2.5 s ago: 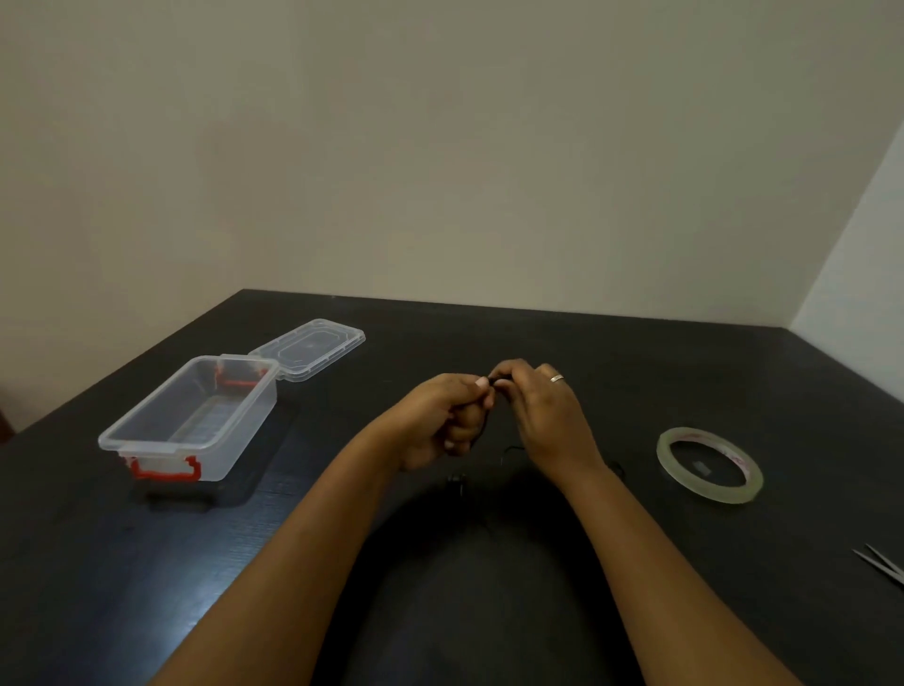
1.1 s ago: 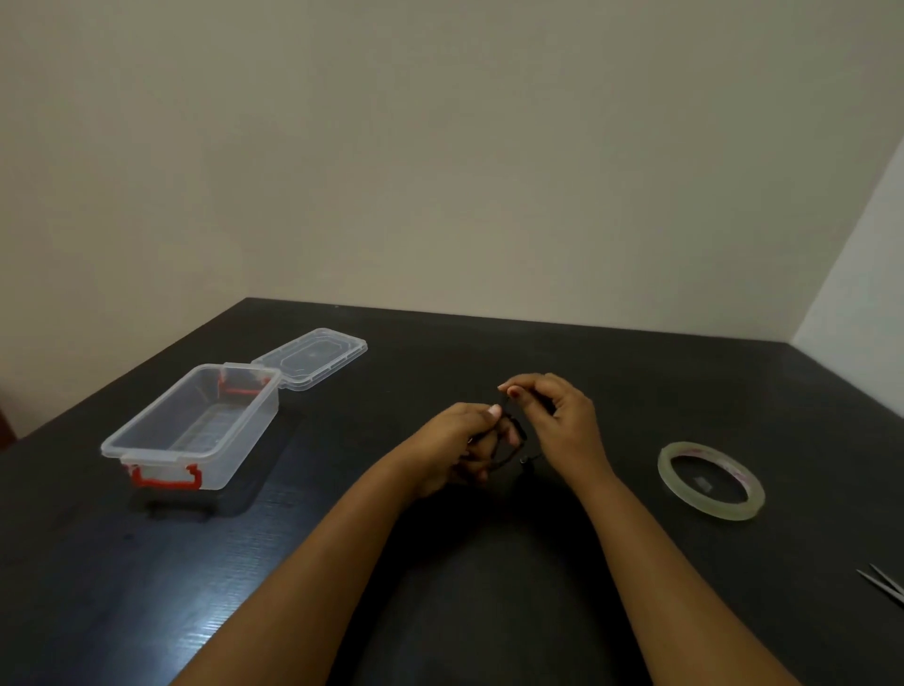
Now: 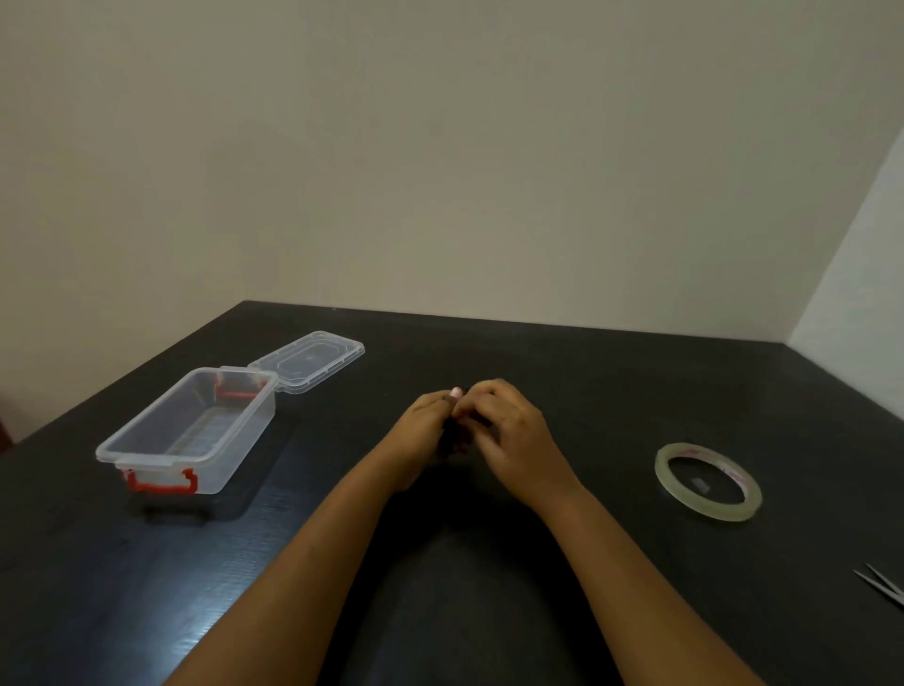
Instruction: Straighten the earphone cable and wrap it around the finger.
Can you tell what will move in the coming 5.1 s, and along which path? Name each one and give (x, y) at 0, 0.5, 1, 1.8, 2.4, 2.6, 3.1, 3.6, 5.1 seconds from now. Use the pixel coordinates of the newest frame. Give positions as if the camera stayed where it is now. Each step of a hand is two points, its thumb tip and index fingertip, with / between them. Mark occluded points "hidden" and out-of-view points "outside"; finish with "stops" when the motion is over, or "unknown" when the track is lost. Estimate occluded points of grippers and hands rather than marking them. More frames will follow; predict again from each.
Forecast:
black earphone cable: (455, 431) (464, 419) (465, 412) (462, 401) (459, 404) (459, 404) (461, 405) (475, 405) (477, 437)
left hand: (464, 389)/(479, 417) (465, 383)/(487, 410) (464, 370)/(477, 394) (439, 362)/(467, 384) (442, 361)/(448, 398) (444, 359)/(455, 397) (449, 367)/(474, 389) (457, 374)/(480, 389) (469, 404)/(481, 415)
right hand: (467, 415)/(454, 413) (466, 402)/(478, 376) (474, 407)/(462, 394) (488, 401)/(482, 391) (482, 408)/(470, 398) (481, 408)/(469, 398) (473, 401)/(479, 391) (484, 404)/(491, 400) (483, 408)/(481, 404)

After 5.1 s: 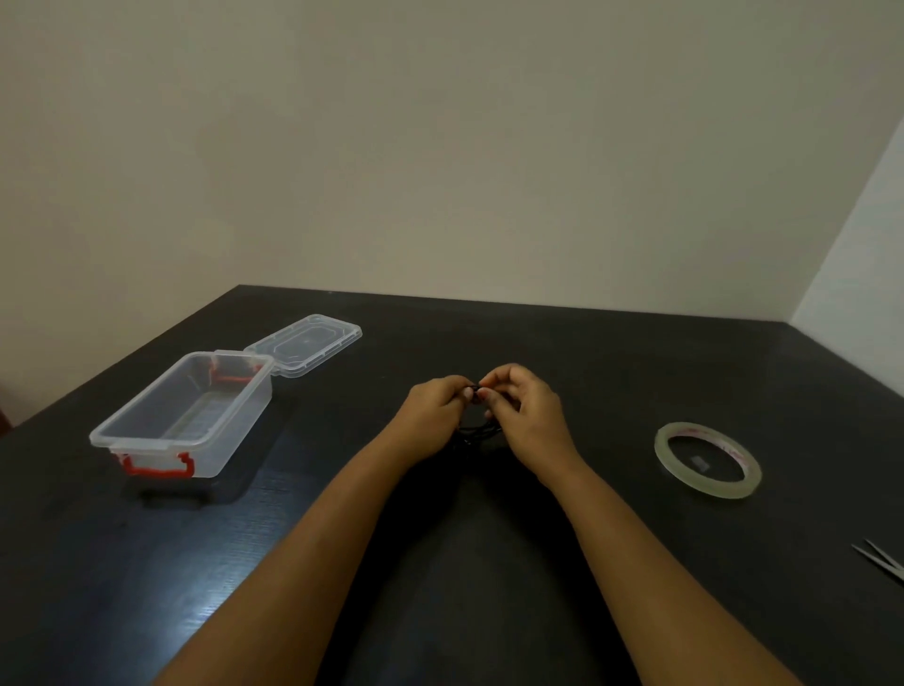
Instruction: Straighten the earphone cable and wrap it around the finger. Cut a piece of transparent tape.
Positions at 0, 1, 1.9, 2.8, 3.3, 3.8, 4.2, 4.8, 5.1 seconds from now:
black earphone cable: (476, 417) (509, 459) hidden (530, 487) stops
roll of transparent tape: (708, 460) (708, 460) (693, 442) (507, 395) (516, 416) (531, 425) (502, 397) (488, 382) (482, 382)
left hand: (468, 386)/(480, 396) (480, 419)/(493, 406) (549, 446)/(551, 415) (482, 370)/(480, 357) (522, 380)/(522, 356) (526, 386)/(521, 374) (476, 362)/(476, 361) (471, 370)/(455, 326) (489, 394)/(470, 354)
right hand: (482, 389)/(480, 385) (503, 427)/(499, 423) (669, 445)/(666, 429) (545, 389)/(526, 380) (542, 401)/(513, 374) (536, 389)/(534, 400) (534, 389)/(516, 385) (522, 406)/(500, 387) (513, 413)/(487, 397)

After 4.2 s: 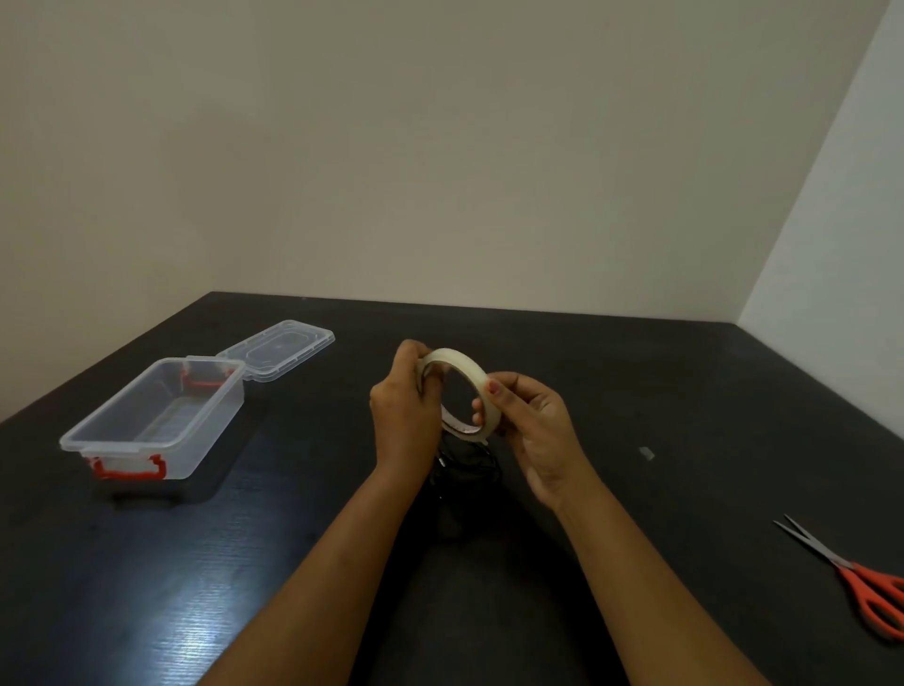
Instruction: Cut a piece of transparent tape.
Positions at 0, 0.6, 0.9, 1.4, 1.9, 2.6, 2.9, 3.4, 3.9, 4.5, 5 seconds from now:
roll of transparent tape: (459, 395) (448, 381) (443, 381) (458, 377) (472, 383) (471, 387) (467, 384) (478, 379) (514, 381) (506, 386) (511, 388)
left hand: (438, 363)/(437, 362) (434, 371)/(418, 330) (452, 393)/(435, 356) (453, 388)/(466, 398) (457, 377)/(466, 389) (453, 375)/(459, 384) (456, 384)/(462, 390) (460, 374)/(463, 382) (509, 388)/(515, 353) (490, 388)/(494, 378) (494, 392)/(499, 374)
right hand: (487, 386)/(472, 383) (479, 403)/(458, 385) (471, 409)/(446, 394) (469, 403)/(448, 406) (494, 387)/(466, 393) (496, 391)/(462, 368) (487, 398)/(458, 362) (503, 376)/(473, 377) (529, 357)/(491, 381) (492, 404)/(480, 370) (492, 398)/(485, 372)

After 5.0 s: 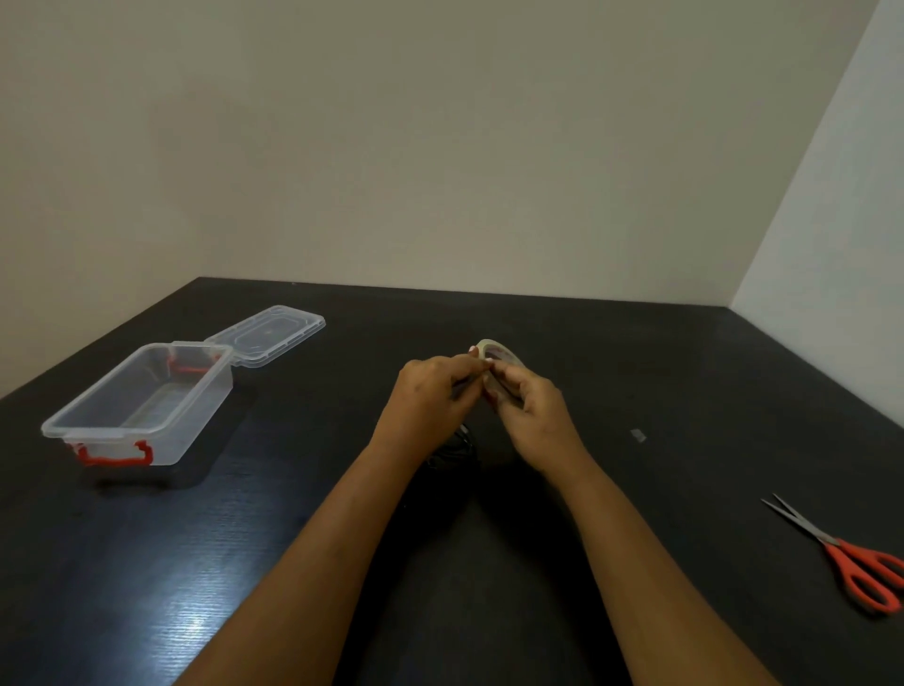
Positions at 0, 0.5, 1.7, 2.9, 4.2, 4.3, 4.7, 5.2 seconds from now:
roll of transparent tape: (501, 371) (503, 367) (502, 366) (574, 439) (639, 522) stops
red-handled scissors: (836, 547) (836, 547) (836, 547) (836, 547) (824, 543) (802, 540) (729, 547) (740, 533)
left hand: (485, 375)/(490, 357) (481, 371)/(491, 352) (475, 367)/(481, 370) (514, 407)/(528, 398) (535, 509)/(579, 496) (529, 506)/(579, 492) (522, 510)/(575, 490) (523, 489)/(554, 468)
right hand: (483, 382)/(476, 356) (483, 379)/(475, 348) (484, 381)/(482, 348) (567, 468)/(546, 441) (851, 573)/(831, 548) (824, 560)/(810, 537) (746, 572)/(734, 550) (760, 564)/(761, 536)

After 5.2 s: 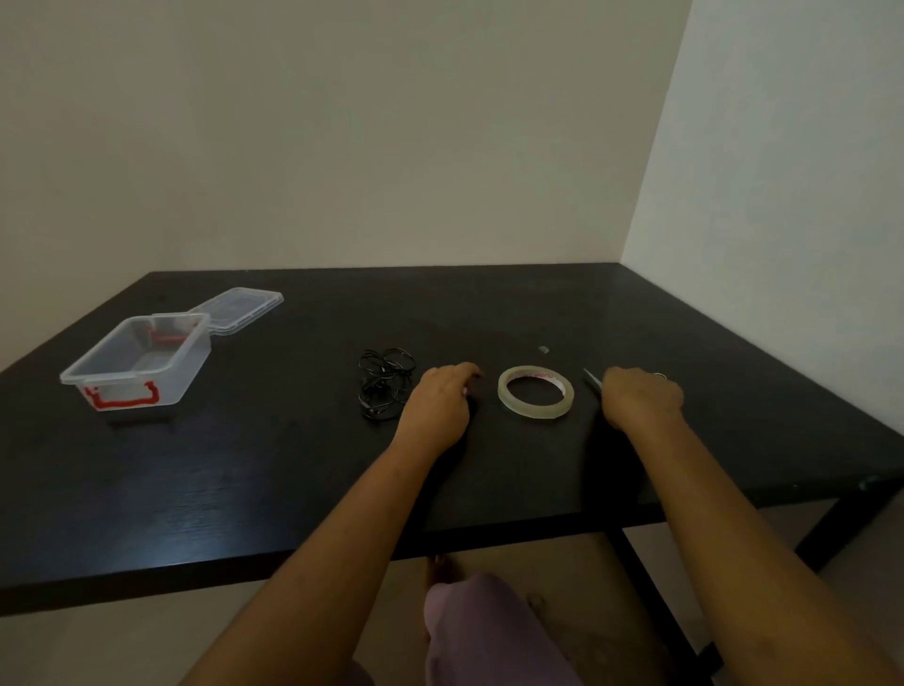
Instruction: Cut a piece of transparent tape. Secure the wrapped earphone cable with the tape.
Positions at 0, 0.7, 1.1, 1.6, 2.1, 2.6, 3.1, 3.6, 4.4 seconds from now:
red-handled scissors: (599, 383) (528, 374) (515, 373) (510, 373) (533, 364) (617, 380) (635, 379) (648, 382) (648, 382)
piece of transparent tape: hidden hidden hidden hidden (463, 369) (496, 399) (556, 390) (527, 342) (381, 330)
left hand: (457, 383)/(479, 368) (454, 382)/(475, 377) (454, 376)/(475, 373) (456, 375)/(475, 365) (443, 369)/(463, 359) (498, 394)/(504, 373) (557, 385)/(550, 370) (524, 344)/(527, 342) (371, 327)/(382, 323)
right hand: (614, 404)/(618, 391) (536, 388)/(518, 361) (528, 375)/(512, 356) (520, 363)/(519, 355) (543, 363)/(542, 357) (608, 396)/(631, 394) (637, 389)/(648, 387) (545, 331)/(527, 323) (387, 331)/(380, 321)

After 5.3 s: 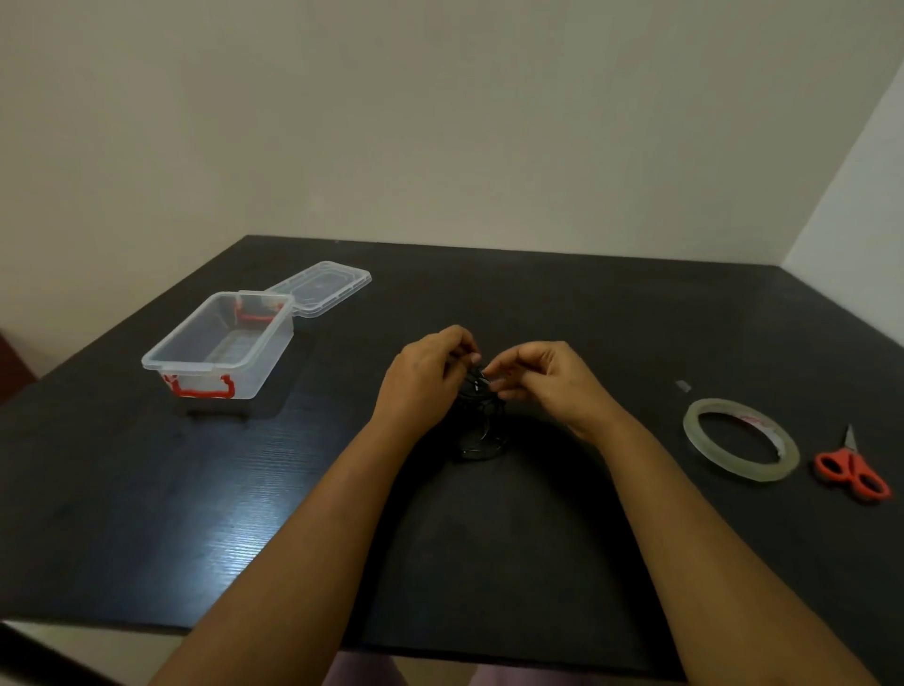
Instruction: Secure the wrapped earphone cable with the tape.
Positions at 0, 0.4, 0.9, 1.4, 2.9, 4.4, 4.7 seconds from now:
black earphone cable: (480, 416) (480, 416) (480, 416) (462, 408) (491, 368) (481, 386) (483, 362)
piece of transparent tape: (477, 369) (474, 362) (462, 360) (450, 358) (500, 368) hidden (490, 366)
left hand: (472, 356)/(474, 351) (473, 360)/(475, 351) (453, 362)/(462, 338) (449, 355)/(463, 343) (487, 364)/(484, 341) (477, 381)/(469, 350) (473, 361)/(474, 338)
right hand: (509, 372)/(486, 373) (543, 356)/(497, 340) (467, 381)/(437, 346) (450, 434)/(460, 420) (511, 356)/(503, 360) (497, 383)/(499, 360) (488, 358)/(487, 346)

